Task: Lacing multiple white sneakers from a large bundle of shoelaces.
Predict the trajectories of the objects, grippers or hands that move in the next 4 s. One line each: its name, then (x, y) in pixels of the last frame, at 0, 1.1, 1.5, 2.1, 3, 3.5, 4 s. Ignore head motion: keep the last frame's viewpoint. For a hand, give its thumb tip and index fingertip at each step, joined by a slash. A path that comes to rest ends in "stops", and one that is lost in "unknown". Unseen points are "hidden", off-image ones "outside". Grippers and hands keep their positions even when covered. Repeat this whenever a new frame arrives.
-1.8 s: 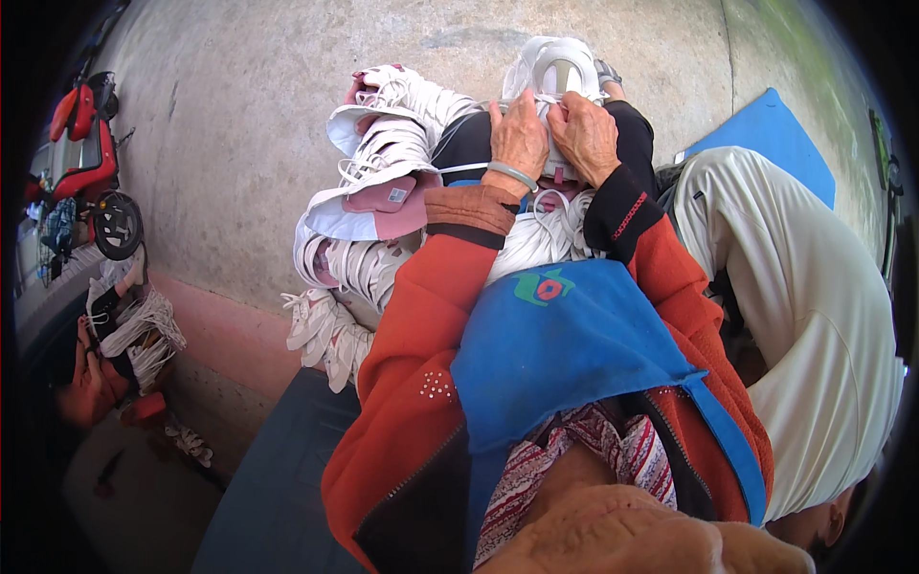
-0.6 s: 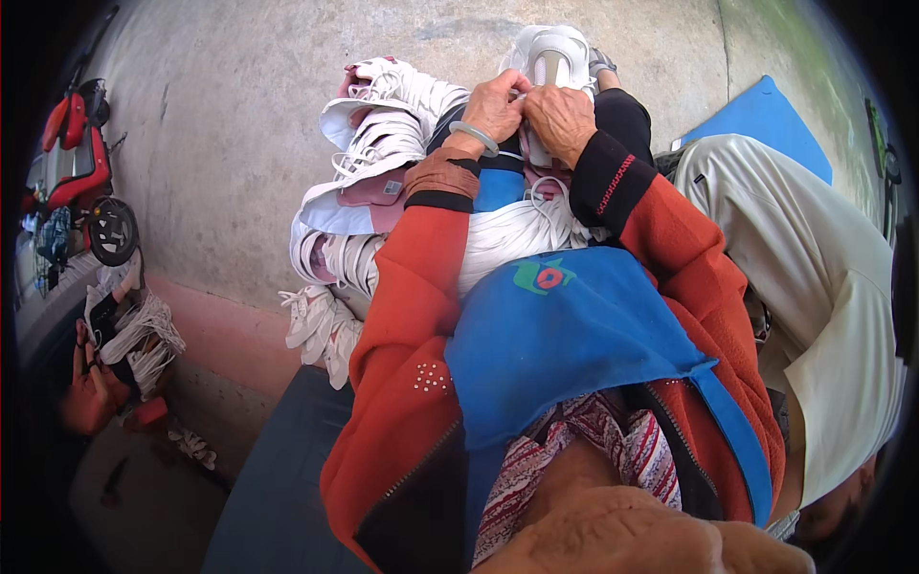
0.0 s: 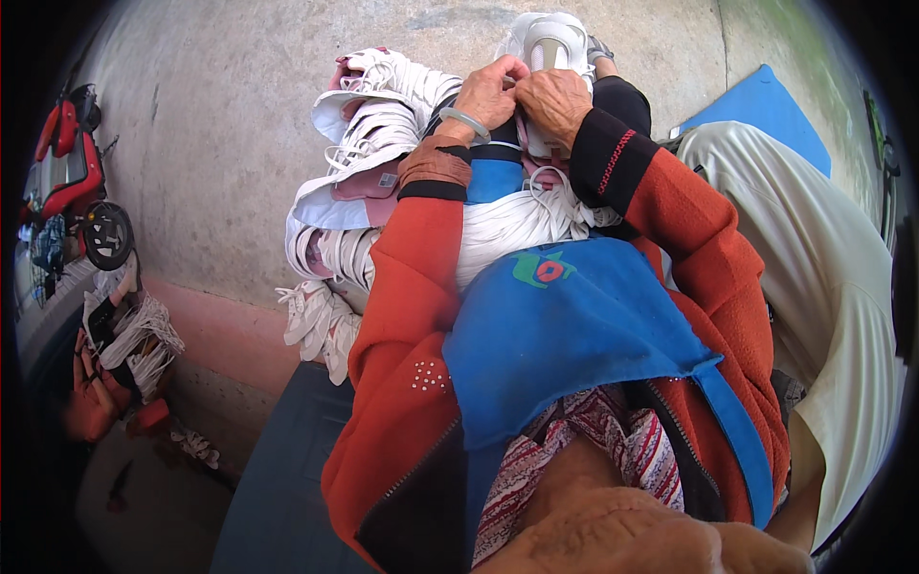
white flat shoelace: (517, 80) (517, 82) (529, 85) (609, 161) (564, 154) (544, 155) (562, 143)
left hand: (526, 88)/(528, 74) (527, 88)/(526, 74) (524, 84)/(515, 81) (688, 347)/(680, 348) (580, 167)/(574, 180) (532, 187)/(543, 219) (504, 136)/(515, 124)
right hand: (529, 98)/(534, 99) (529, 95)/(538, 95) (533, 123)/(551, 139) (586, 105)/(583, 146) (562, 108)/(547, 86) (586, 93)/(572, 92) (545, 204)/(538, 219)

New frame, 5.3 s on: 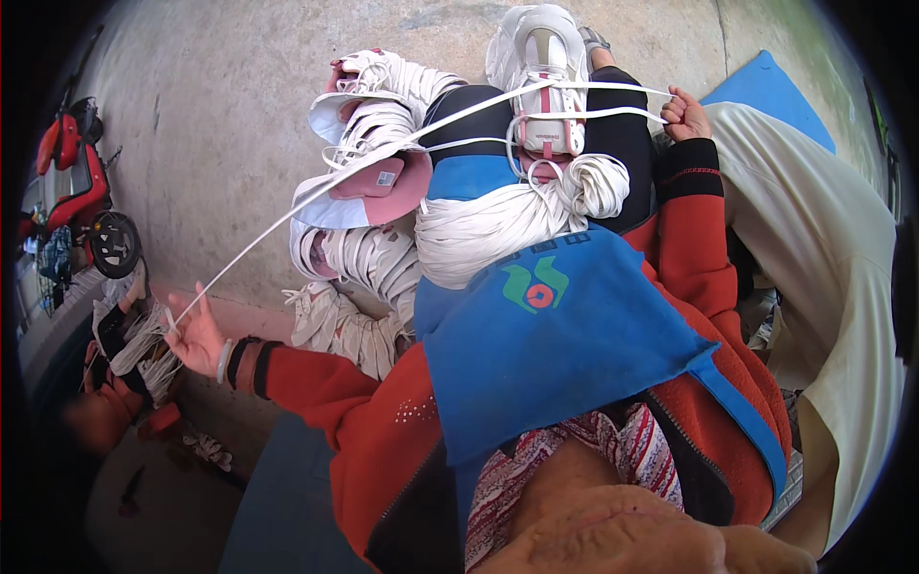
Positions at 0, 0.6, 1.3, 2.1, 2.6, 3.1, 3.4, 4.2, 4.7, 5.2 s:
white flat shoelace: (534, 88) (531, 93) (546, 85) (544, 83) (549, 80) stops
left hand: (169, 329)/(168, 330) (305, 172)/(297, 142) (507, 90)/(505, 84) (508, 87)/(502, 86) (507, 74)/(507, 80) (509, 67)/(508, 71) (511, 69)/(507, 71) (513, 68)/(510, 69) (521, 64)/(516, 68) (520, 56)/(517, 60)
right hand: (677, 83)/(672, 84) (596, 120)/(590, 107) (591, 119)/(592, 112) (587, 94)/(585, 93) (589, 88)/(591, 87) (573, 82)/(583, 86) (576, 81)/(585, 84) (581, 82)/(584, 83) stops

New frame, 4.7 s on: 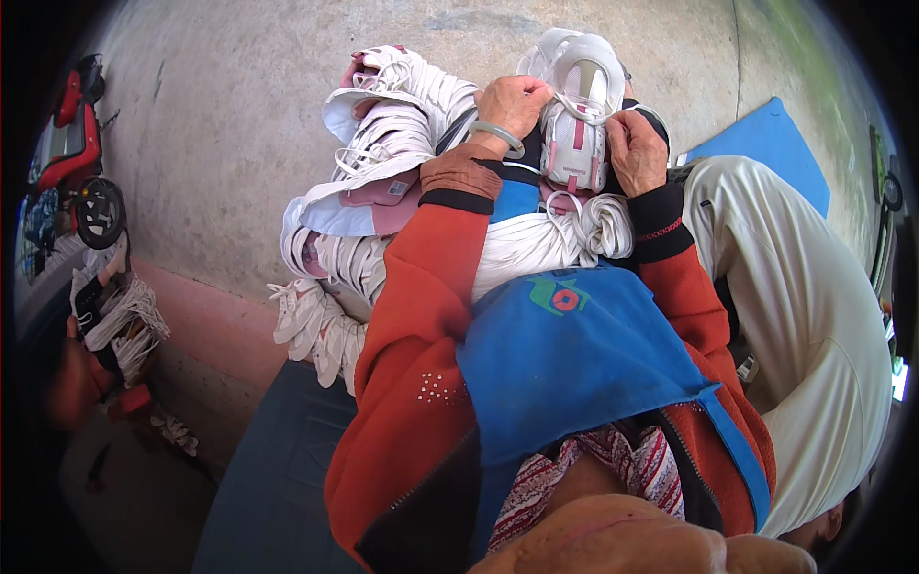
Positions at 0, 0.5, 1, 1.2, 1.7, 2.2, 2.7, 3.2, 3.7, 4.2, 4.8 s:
white and pink sneaker upper: (580, 113) (583, 116) (586, 115) (586, 117) (584, 113) (603, 112) (600, 112) (598, 111) (588, 102) (588, 103) (612, 119)
white flat shoelace: (579, 110) (579, 107) (581, 109) (582, 110) (584, 108) (609, 102) (599, 102) (595, 96) (579, 91) (570, 95) (645, 211)
left hand: (553, 90)/(545, 92) (553, 82)/(548, 84) (547, 103)/(547, 107) (551, 102)/(546, 103) (566, 122)/(554, 101) (582, 103)/(575, 97) (579, 111)/(579, 89) (577, 103)/(574, 85) (567, 93)/(563, 81) (566, 97)/(543, 81) (676, 361)/(672, 368)
right hand: (614, 122)/(615, 121) (616, 121)/(618, 120) (617, 120)/(620, 121) (618, 122)/(620, 123) (606, 138)/(623, 124) (626, 132)/(629, 124) (617, 134)/(623, 123) (614, 124)/(615, 124) (582, 112)/(588, 106) (586, 108)/(588, 107) (684, 179)/(660, 232)

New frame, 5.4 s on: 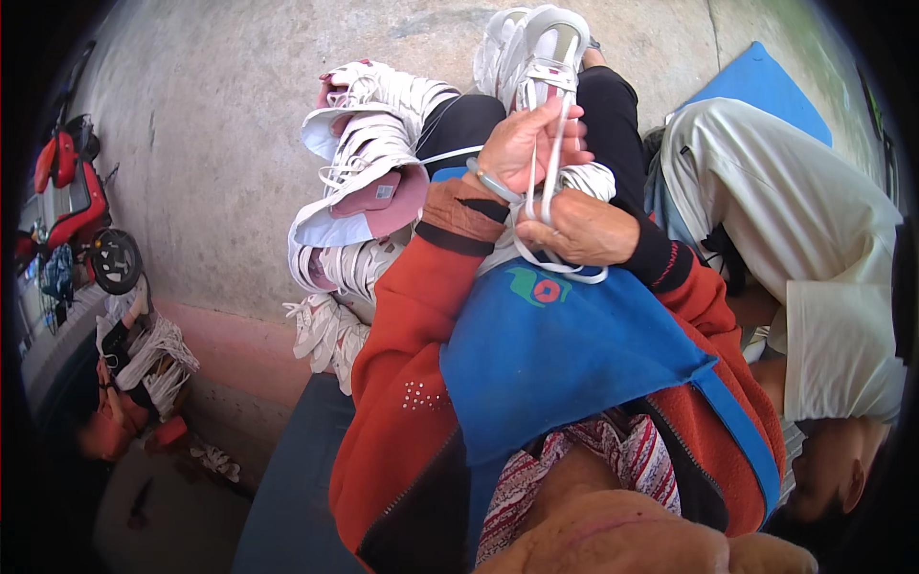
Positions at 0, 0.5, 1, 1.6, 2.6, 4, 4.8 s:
white and pink sneaker upper: (551, 75) (551, 75) (551, 75) (551, 75) (551, 75) (549, 91) (536, 89)
white flat shoelace: (549, 165) (543, 140) (537, 136) (537, 96) (546, 100) (547, 84) (552, 82)
left hand: (551, 95)/(583, 118) (539, 156)/(532, 144) (487, 184)/(496, 207) (151, 285)/(155, 280) (508, 128)/(503, 133) (513, 77)/(515, 74) (525, 80)/(521, 74)
right hand: (523, 235)/(543, 233) (568, 156)/(563, 169) (599, 124)/(580, 141) (674, 100)/(670, 104) (592, 120)/(593, 113) (579, 98)/(583, 99) (587, 113)/(605, 108)

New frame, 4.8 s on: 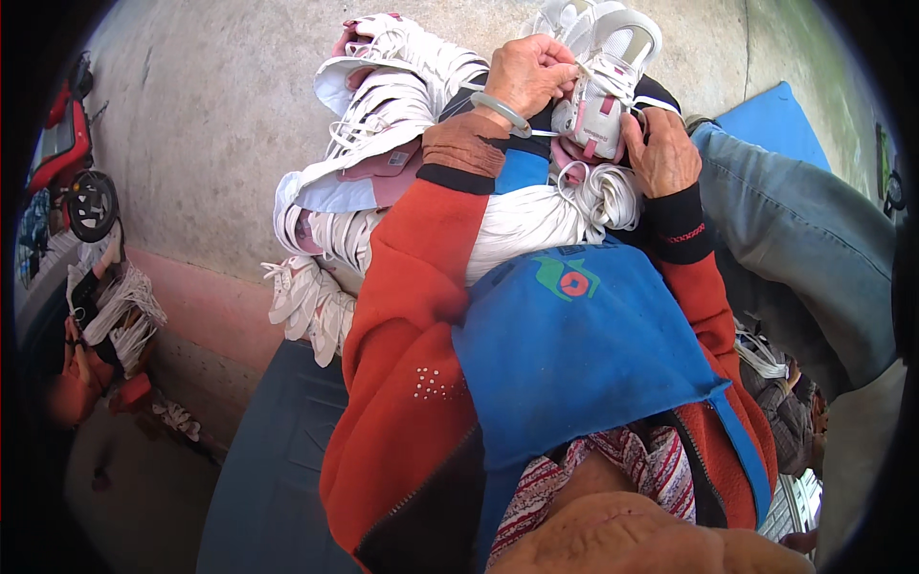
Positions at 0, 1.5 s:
right hand: (632, 118)/(649, 117) (626, 106)/(623, 100)

